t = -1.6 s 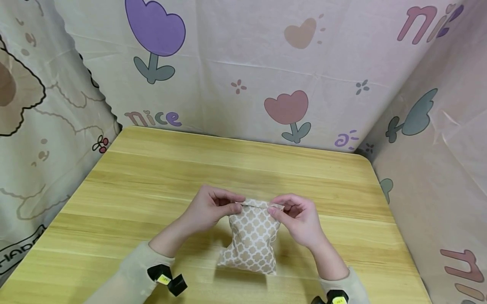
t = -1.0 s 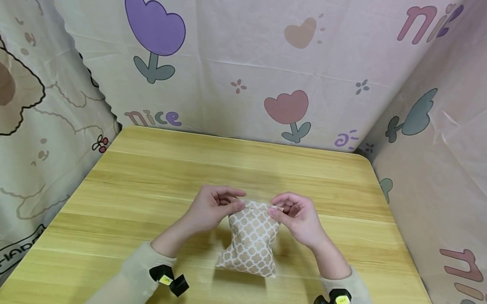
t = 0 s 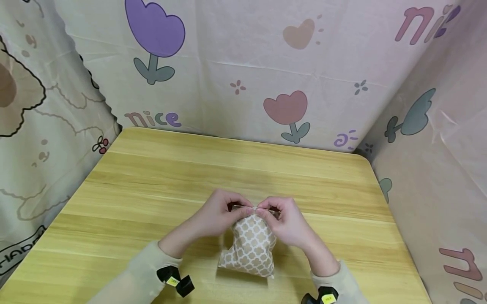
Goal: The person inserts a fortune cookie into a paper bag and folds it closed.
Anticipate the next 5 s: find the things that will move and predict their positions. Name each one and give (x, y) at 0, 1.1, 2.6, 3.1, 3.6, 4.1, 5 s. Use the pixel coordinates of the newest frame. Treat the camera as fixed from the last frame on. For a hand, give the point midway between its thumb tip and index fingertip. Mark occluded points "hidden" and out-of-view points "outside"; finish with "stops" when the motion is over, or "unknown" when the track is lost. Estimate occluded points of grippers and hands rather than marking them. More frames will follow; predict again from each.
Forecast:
tan and white patterned paper bag: (252, 242) (252, 239) (252, 239) (252, 234) (252, 234) (251, 234) (248, 232)
left hand: (248, 214) (243, 210) (245, 211) (243, 208) (239, 207) stops
right hand: (251, 216) (253, 214) (254, 212) (260, 212) (267, 211) (268, 210) (264, 212)

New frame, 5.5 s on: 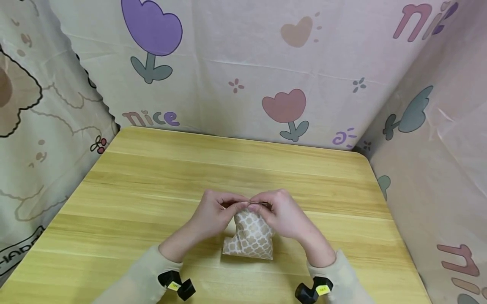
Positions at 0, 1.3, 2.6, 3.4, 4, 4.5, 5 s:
tan and white patterned paper bag: (251, 232) (253, 241) (253, 237) (250, 232) (254, 225) (256, 218) (255, 212)
left hand: (245, 206) (239, 213) (237, 209) (233, 204) (235, 199) (236, 191) (236, 185)
right hand: (243, 211) (261, 217) (275, 214) (271, 204) (270, 203) (272, 195) (270, 190)

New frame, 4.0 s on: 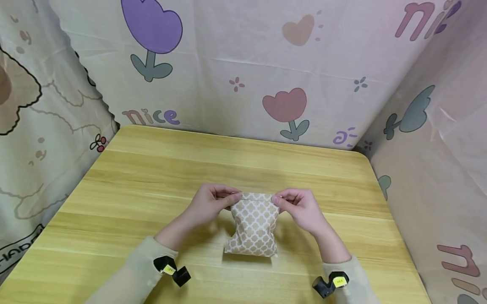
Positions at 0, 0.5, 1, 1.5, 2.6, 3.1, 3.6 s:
tan and white patterned paper bag: (254, 225) (256, 217) (255, 212) (255, 206) (253, 203) stops
left hand: (235, 198) (236, 190) (236, 184) (236, 181) (235, 180) stops
right hand: (270, 203) (272, 195) (270, 189) (268, 185) stops

